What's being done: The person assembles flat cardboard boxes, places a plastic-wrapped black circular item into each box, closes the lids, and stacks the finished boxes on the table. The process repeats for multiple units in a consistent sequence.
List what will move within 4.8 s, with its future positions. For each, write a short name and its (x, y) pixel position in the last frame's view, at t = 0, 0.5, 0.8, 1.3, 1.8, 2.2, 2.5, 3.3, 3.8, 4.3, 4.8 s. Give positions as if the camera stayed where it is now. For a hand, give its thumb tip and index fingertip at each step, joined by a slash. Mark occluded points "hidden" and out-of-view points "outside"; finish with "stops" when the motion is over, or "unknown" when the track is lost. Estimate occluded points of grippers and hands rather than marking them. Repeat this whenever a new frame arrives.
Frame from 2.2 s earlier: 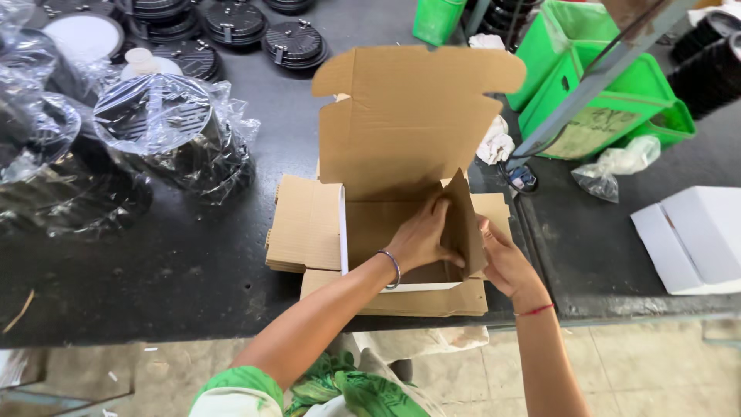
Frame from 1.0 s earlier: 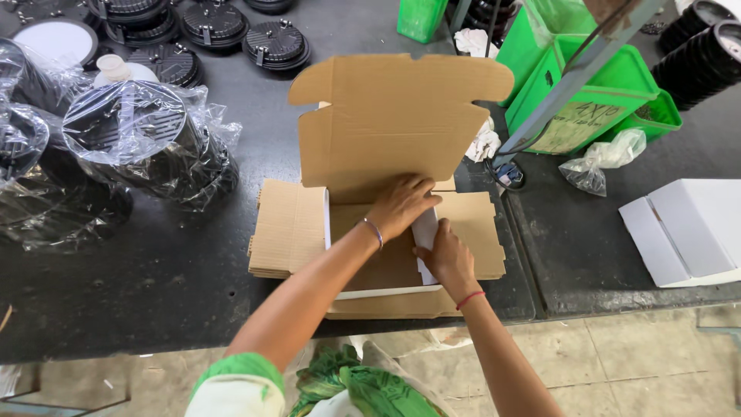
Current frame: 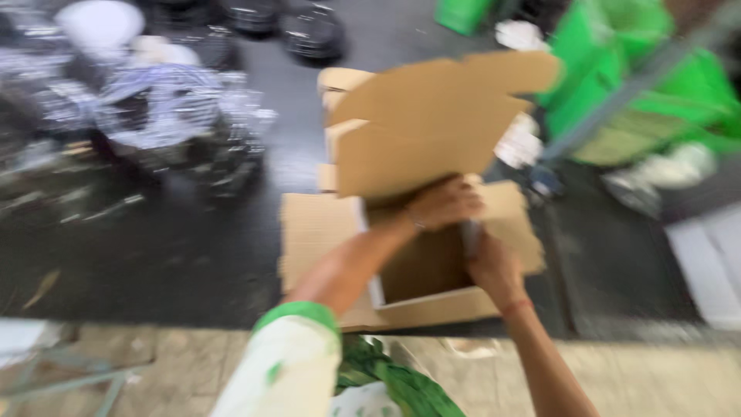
white cardboard mailer box: (419, 226) (423, 192) (410, 201) (411, 196) (404, 196) (405, 188) (405, 188) (406, 200) (402, 234) (416, 209) (417, 197)
plastic-wrapped black round item: (160, 114) (160, 114) (186, 110) (209, 128) (265, 156) (403, 211) (403, 212) (403, 212) hidden hidden hidden
left hand: (472, 211)/(475, 209) (334, 137)/(323, 120) (199, 101)/(152, 79) (252, 126)/(196, 104) (271, 147)/(265, 116) (409, 198)/(414, 179) (360, 118)/(332, 95) (344, 143)/(358, 130) (347, 280)/(348, 229) (352, 203)/(334, 142) (354, 174)/(353, 145)
right hand: (477, 254)/(481, 236) (461, 241)/(480, 220) (445, 224)/(467, 216) (467, 241)/(465, 244) (459, 246)/(456, 247) (482, 256)/(479, 244) (504, 188)/(512, 178) (484, 183)/(480, 158) (456, 297)/(456, 245) (490, 231)/(499, 189) (505, 207)/(505, 178)

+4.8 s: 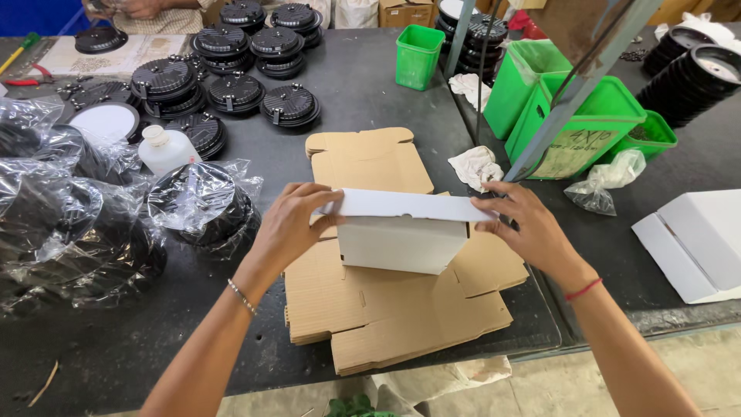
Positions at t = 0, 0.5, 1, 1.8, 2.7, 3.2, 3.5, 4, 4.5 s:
white cardboard mailer box: (403, 232) (402, 218) (404, 225) (401, 233) (691, 220) outside outside outside (724, 214)
left hand: (344, 220)/(339, 195) (353, 161)/(347, 168) (351, 179)/(349, 178) (343, 229)/(348, 217) (630, 250)/(676, 221) (710, 287)/outside (727, 291)/outside outside (501, 281)/(489, 251)
right hand: (482, 227)/(476, 202) (470, 176)/(469, 183) (470, 201)/(473, 193) (463, 248)/(462, 228) (604, 373)/(597, 366) (637, 413)/(628, 408) (628, 395)/(621, 391) (676, 321)/(700, 304) (606, 302)/(612, 291)

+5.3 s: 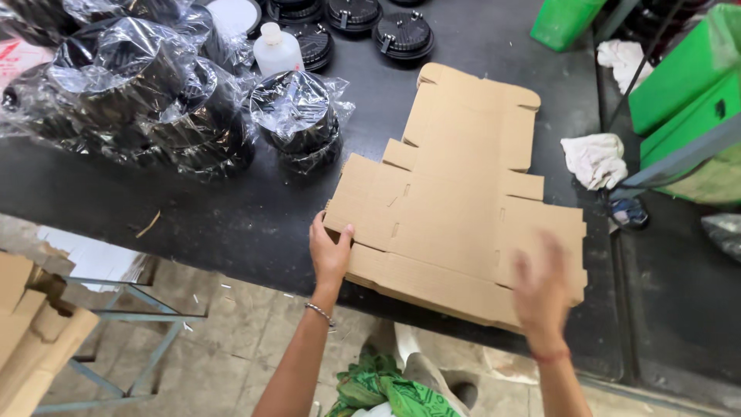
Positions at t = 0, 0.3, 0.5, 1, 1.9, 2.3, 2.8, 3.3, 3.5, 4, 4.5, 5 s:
left hand: (350, 226)/(324, 211) (310, 231)/(292, 219) (230, 243)/(220, 232) (338, 217)/(323, 200) (329, 206)/(311, 192) (351, 225)/(361, 220) (453, 273)/(442, 225) (404, 185)/(400, 181) (413, 172)/(411, 182) (422, 185)/(427, 165) (420, 156)/(429, 167) (334, 183)/(347, 191)
right hand: (515, 256)/(539, 235) (381, 215)/(400, 186) (320, 347)/(303, 316) (546, 292)/(601, 294) (538, 262)/(532, 258) (551, 279)/(545, 270) (470, 267)/(498, 243) (525, 228)/(512, 224) (531, 215)/(523, 212) (494, 211)/(510, 196) (494, 195)/(496, 186) (569, 248)/(546, 243)

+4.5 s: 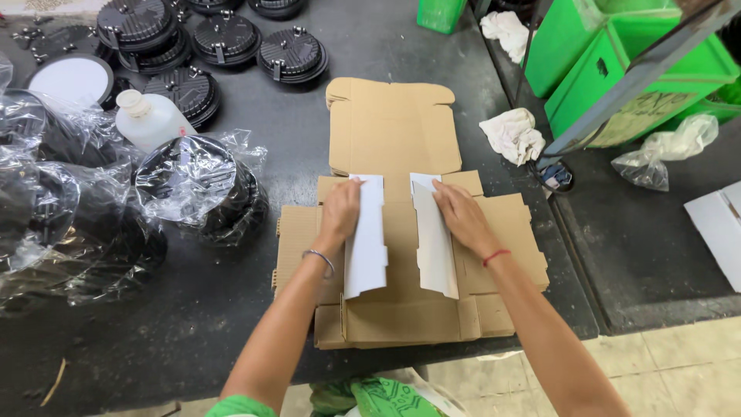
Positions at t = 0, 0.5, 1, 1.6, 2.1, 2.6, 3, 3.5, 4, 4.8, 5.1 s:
white cardboard mailer box: (397, 222) (398, 225) (399, 228) (397, 229) (403, 224) (420, 229) (420, 229) (418, 223) (405, 221) stops
left hand: (353, 180)/(365, 185) (273, 248)/(290, 248) (371, 338)/(370, 298) (328, 324)/(323, 298) (337, 167)/(361, 167) (342, 194)/(347, 181) (360, 226)/(345, 185) (371, 226)/(343, 205) (341, 225)/(333, 207) (338, 253)/(322, 208) (336, 256)/(327, 231)
right hand: (437, 196)/(435, 184) (520, 229)/(498, 228) (426, 353)/(430, 326) (432, 316)/(413, 304) (442, 306)/(428, 294) (420, 308)/(398, 282) (406, 305)/(375, 289) (399, 304)/(404, 300) (387, 302)/(393, 299) (373, 296)/(380, 293) (374, 302)/(383, 298)

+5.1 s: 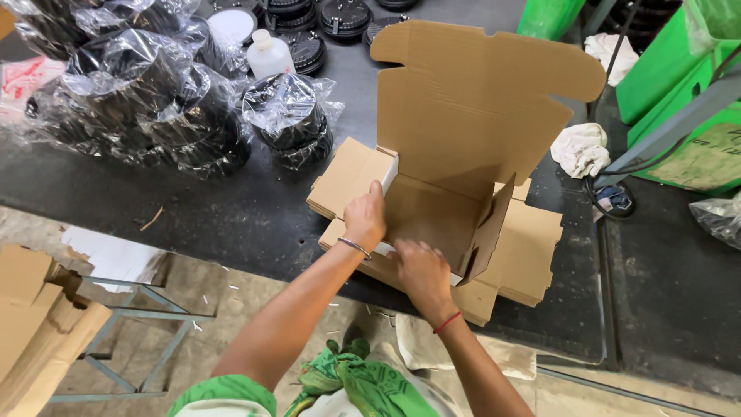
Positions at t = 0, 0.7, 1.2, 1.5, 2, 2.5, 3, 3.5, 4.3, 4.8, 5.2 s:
white cardboard mailer box: (446, 199) (450, 200) (451, 203) (455, 204) (448, 204) (455, 207) (466, 206) (454, 200) (447, 186) (450, 188) (445, 193)
plastic-wrapped black round item: (282, 107) (282, 107) (282, 107) (282, 107) (282, 107) (282, 107) (282, 107) (294, 105) (438, 209) stops
left hand: (374, 216)/(373, 191) (509, 269)/(507, 189) (502, 256)/(502, 209) (463, 222)/(466, 217) (506, 216)/(508, 219) (513, 223)/(517, 223) (355, 141)/(349, 109) (290, 95)/(275, 90) (433, 181)/(422, 172) (420, 102)/(407, 87) (400, 141)/(411, 113)
right hand: (389, 255)/(399, 256) (563, 217)/(547, 212) (509, 229)/(511, 221) (469, 243)/(500, 230) (484, 262)/(513, 246) (508, 272)/(527, 245) (509, 262)/(535, 242) (504, 252)/(525, 224) (528, 235)/(543, 225) (529, 131)/(551, 129) (525, 175)/(526, 153)

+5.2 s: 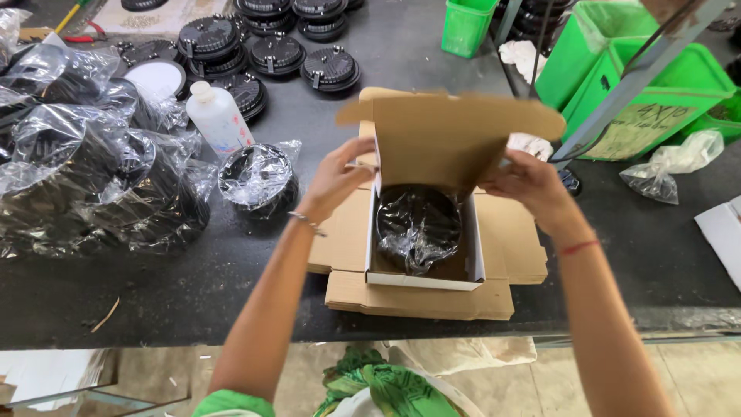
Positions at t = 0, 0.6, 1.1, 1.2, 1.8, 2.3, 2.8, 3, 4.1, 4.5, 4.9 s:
white cardboard mailer box: (426, 211) (423, 248) (433, 208) (434, 178) (432, 164) (434, 160) (434, 166) (434, 166) (440, 163) (432, 168) (432, 172)
left hand: (373, 170)/(376, 140) (377, 299)/(371, 248) (377, 205)/(352, 158) (385, 165)/(363, 138) (390, 108)/(369, 122) (391, 87)/(384, 97) (390, 108)/(374, 119) (393, 104)/(377, 119) (400, 98)/(388, 109) (387, 122)/(380, 126) (383, 186)/(382, 152)
right hand: (495, 179)/(489, 158) (475, 305)/(473, 249) (498, 214)/(500, 181) (494, 173)/(503, 146) (512, 121)/(515, 132) (502, 110)/(507, 131) (502, 136)/(506, 130) (506, 134)/(509, 130) (510, 134)/(511, 130) (497, 140)/(503, 127) (493, 198)/(501, 165)

